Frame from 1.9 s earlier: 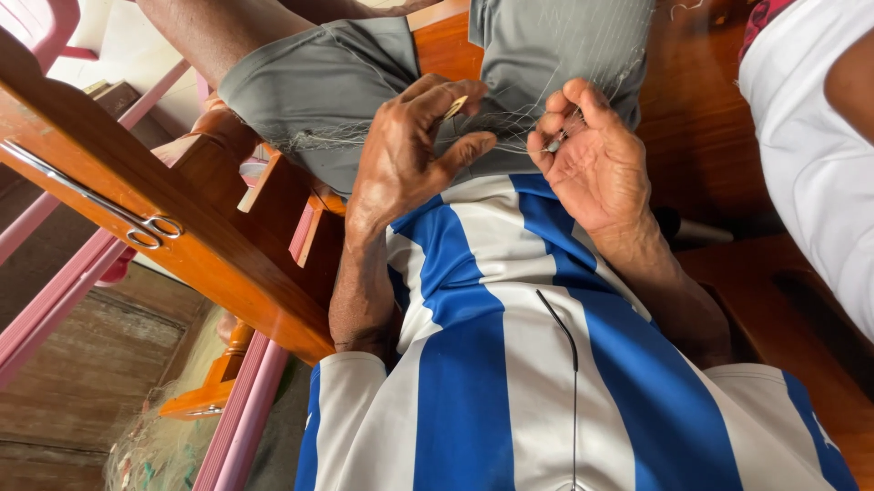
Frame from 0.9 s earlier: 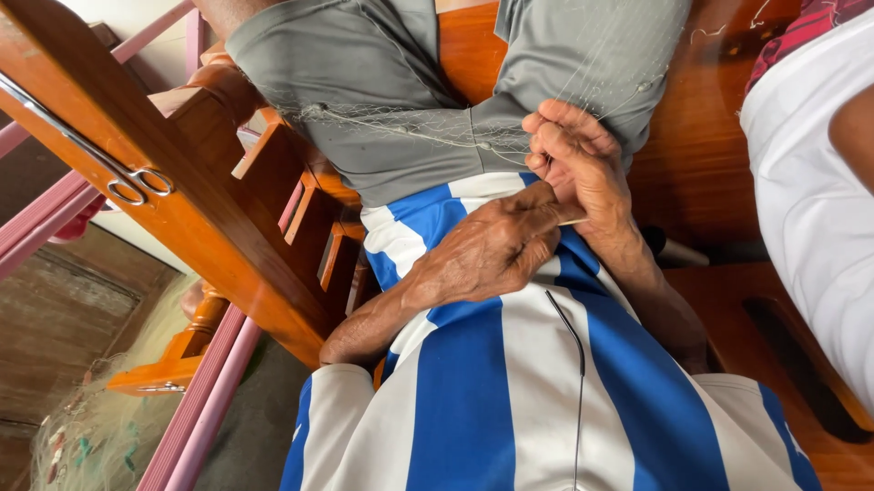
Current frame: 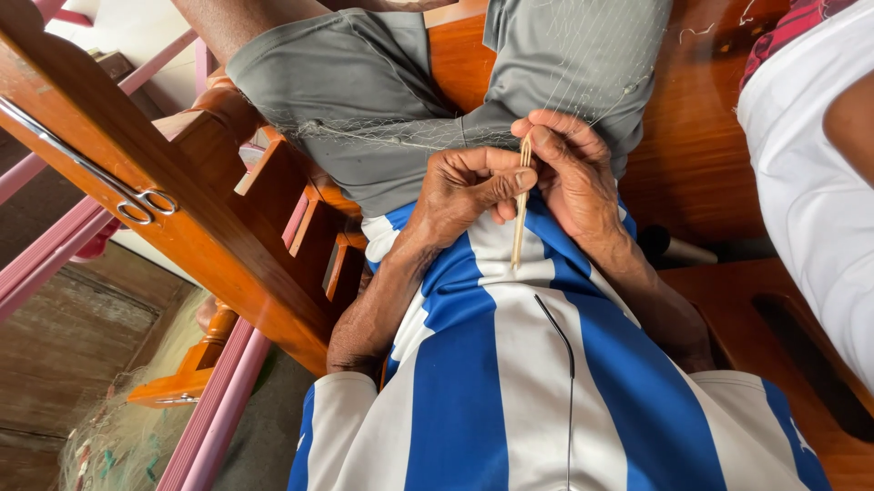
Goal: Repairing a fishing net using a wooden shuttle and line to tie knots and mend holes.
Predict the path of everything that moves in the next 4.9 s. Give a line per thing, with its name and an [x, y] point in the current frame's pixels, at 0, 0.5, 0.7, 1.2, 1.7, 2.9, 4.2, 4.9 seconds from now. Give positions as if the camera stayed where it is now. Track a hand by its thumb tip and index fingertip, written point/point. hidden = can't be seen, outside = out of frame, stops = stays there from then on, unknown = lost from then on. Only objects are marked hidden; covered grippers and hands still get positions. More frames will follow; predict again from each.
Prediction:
wooden netting shuttle: [520, 202] [526, 154] [518, 133] [484, 40] [397, 63] [496, 138] [514, 140] [515, 128]
clear nylon fishing net: [507, 128] [555, 98] [558, 88] [518, 121] [517, 127] [530, 113] [535, 118] [539, 116]
left hand: [535, 180]/[532, 163] [545, 135]/[525, 97] [537, 108]/[524, 96] outside/[443, 5] [399, 89]/[400, 86] [495, 140]/[505, 142] [520, 155]/[522, 128] [518, 140]/[521, 116]
right hand: [538, 134]/[535, 116] [547, 128]/[538, 111] [578, 114]/[545, 100] [614, 112]/[557, 78] [530, 143]/[541, 102] [607, 171]/[549, 90] [566, 187]/[546, 92] [547, 191]/[544, 92]

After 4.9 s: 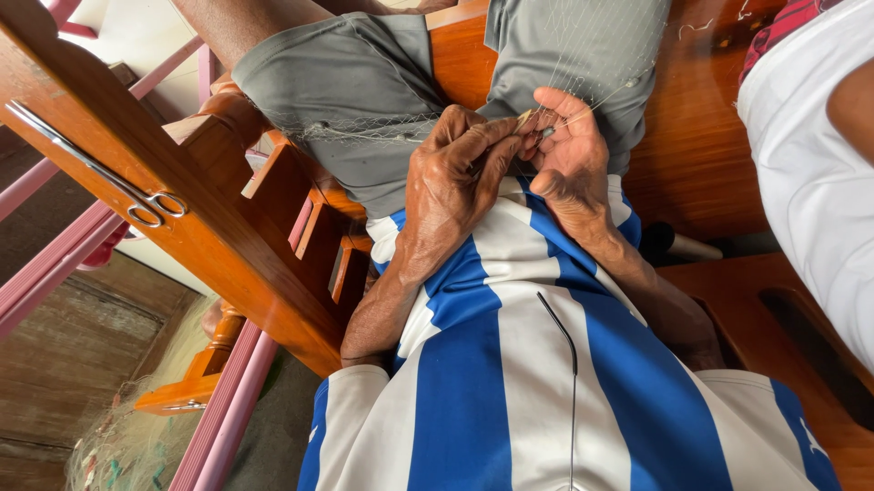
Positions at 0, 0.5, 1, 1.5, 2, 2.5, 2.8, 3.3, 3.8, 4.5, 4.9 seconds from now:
wooden netting shuttle: [513, 128] [527, 106] [526, 100] [553, 96] [543, 113] [576, 106] [608, 67] [521, 73] [451, 78] [444, 64] [441, 145]
clear nylon fishing net: [537, 116] [560, 90] [559, 88] [581, 83] [576, 72] [582, 49] [441, 134] [527, 133] [529, 140] [506, 133] [512, 136]
left hand: [517, 140]/[518, 116] [535, 124]/[525, 96] [531, 114]/[523, 104] [563, 103]/[561, 89] [568, 113]/[569, 100] [592, 99]/[592, 72] [619, 70]/[629, 38] [491, 39]/[485, 51] [494, 94]/[458, 102] [496, 73]/[465, 96] [484, 153]/[469, 153]
right hand: [546, 189]/[541, 93] [526, 188]/[537, 93] [519, 184]/[534, 91] [523, 185]/[540, 92] [642, 78]/[523, 72] [628, 70]/[521, 71] [576, 127]/[568, 142] [596, 116]/[563, 89] [591, 123]/[567, 110] [518, 133]/[521, 125] [565, 78]/[542, 82]

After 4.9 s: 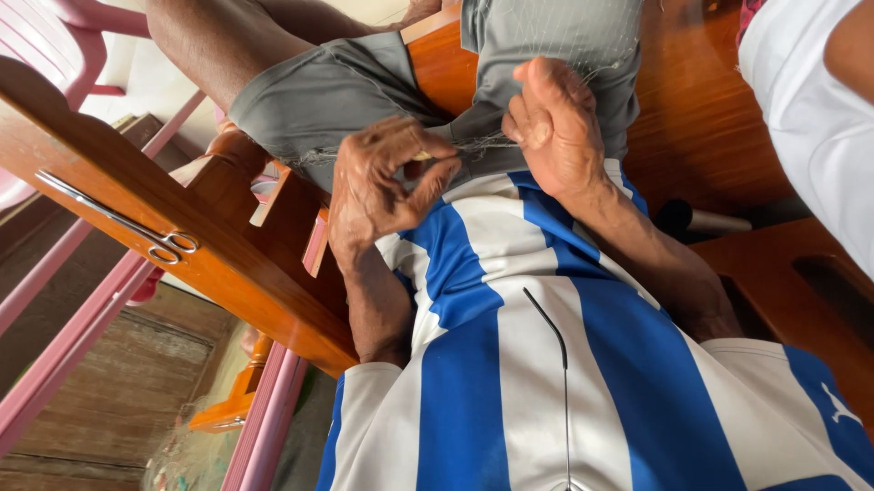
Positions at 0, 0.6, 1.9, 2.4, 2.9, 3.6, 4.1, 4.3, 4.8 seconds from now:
wooden netting shuttle: [421, 157] [423, 191] [397, 95] [394, 95] [402, 109] [518, 91] [524, 75] [481, 109] [463, 79]
clear nylon fishing net: [496, 136] [499, 132] [517, 125] [513, 126] [511, 132] [595, 96] [541, 104] [532, 106] [515, 128]
left hand: [463, 159]/[450, 161] [463, 173]/[468, 179] [449, 93]/[437, 108] [448, 90]/[436, 105] [456, 104]/[443, 113] [567, 167]/[550, 104] [501, 95]/[556, 25] [444, 92]/[502, 70] [490, 80]/[479, 72]
right hand: [539, 73]/[519, 79] [538, 64]/[535, 78] [581, 114]/[567, 75] [580, 113]/[562, 76] [530, 140]/[531, 103] [520, 160]/[531, 137] [539, 125]/[538, 138] [537, 128]/[535, 137] [539, 138]/[539, 141]

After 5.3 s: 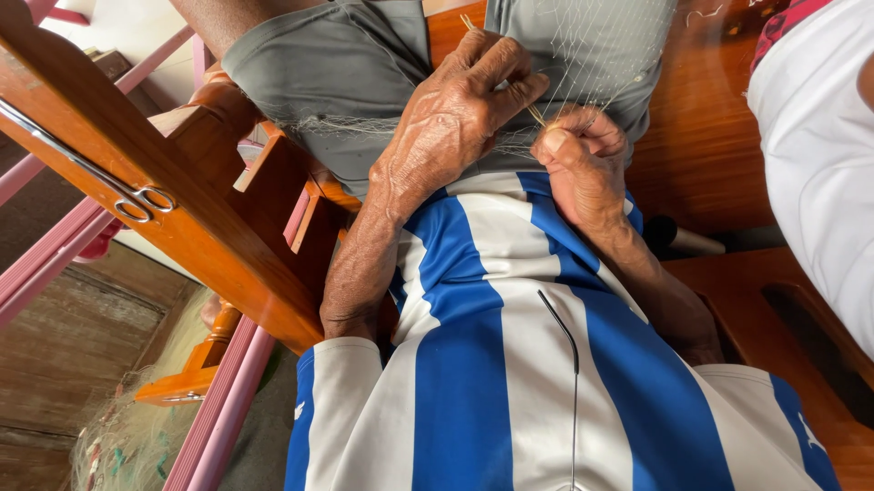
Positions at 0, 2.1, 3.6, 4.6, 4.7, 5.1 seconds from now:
wooden netting shuttle: [504, 74] [464, 39] [482, 100] [470, 73] stops
clear nylon fishing net: [534, 121] [529, 131] [525, 126] [540, 108] stops
left hand: [522, 87]/[539, 76] outside/[440, 19] [515, 150]/[516, 97] [531, 103]/[518, 113] stops
right hand: [552, 141]/[555, 139] [569, 120]/[553, 123] [563, 106]/[546, 116] [525, 167]/[511, 126] [517, 168]/[506, 124] [533, 123]/[521, 126]

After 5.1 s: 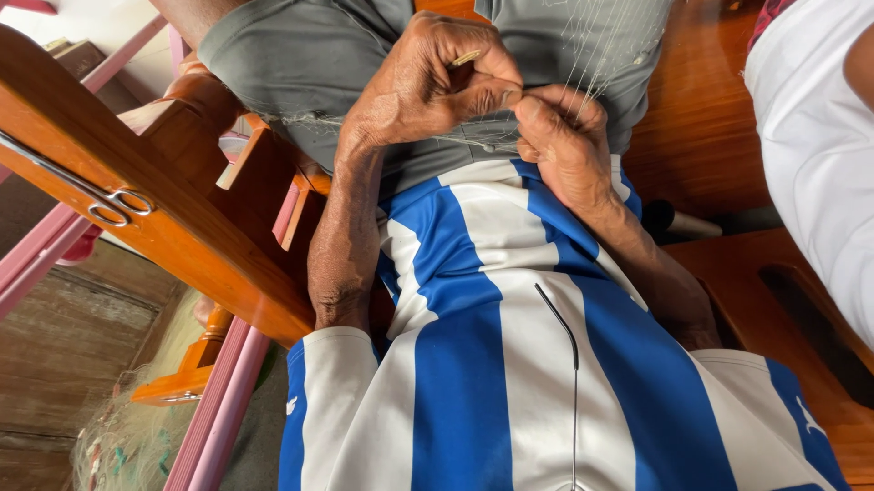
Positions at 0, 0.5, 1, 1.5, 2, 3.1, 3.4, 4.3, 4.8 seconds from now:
wooden netting shuttle: [463, 59] [511, 143] [561, 231] [564, 250] [496, 159] [511, 142] [508, 138] [512, 128] [506, 125]
clear nylon fishing net: [537, 87] [502, 132] [498, 121] [491, 135] [493, 121] [499, 119] [501, 101] [530, 80] [532, 81]
left hand: [526, 92]/[518, 97] [463, 36]/[444, 83] [552, 240]/[571, 214] [552, 254]/[566, 239] [498, 179]/[503, 162] [513, 154]/[514, 158] [510, 154]/[509, 156] [502, 156]/[502, 138] [502, 136]/[482, 108]
right hand: [527, 108]/[514, 111] [564, 101]/[515, 76] [567, 93]/[507, 92] [511, 126]/[506, 120] [538, 75]/[524, 98] [536, 87]/[507, 94] [537, 78]/[503, 83] [538, 84]/[511, 98] [541, 87]/[515, 98]

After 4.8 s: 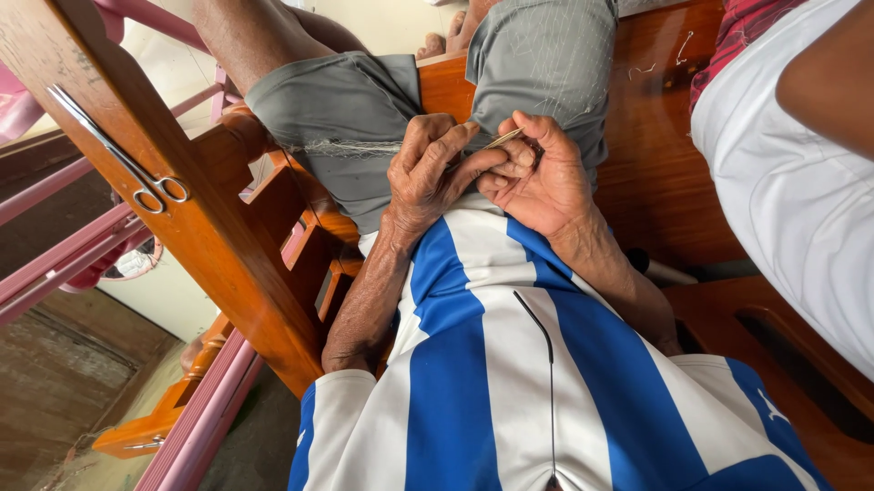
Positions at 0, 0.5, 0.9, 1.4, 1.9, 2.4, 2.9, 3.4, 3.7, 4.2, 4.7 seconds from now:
wooden netting shuttle: [494, 142] [541, 99] [566, 74] [533, 68] [562, 119] [591, 171] [472, 108] [443, 125] [490, 186] [510, 205] [505, 191]
clear nylon fishing net: [515, 112] [545, 88] [504, 142] [491, 153] [505, 147] [498, 159] [507, 131] [507, 146] [476, 123] [497, 153] [495, 160]
left hand: [491, 149]/[475, 121] [528, 99]/[524, 116] [564, 69]/[558, 84] [553, 3]/[534, 27] unknown
right hand: [522, 118]/[502, 124] [548, 108]/[533, 134] [539, 130]/[527, 135] [538, 137]/[532, 156] [549, 137]/[543, 154] [575, 131]/[546, 163] [551, 103]/[536, 148] [550, 109]/[532, 151] [569, 76]/[539, 122] [593, 118]/[552, 167] [587, 126]/[554, 178]

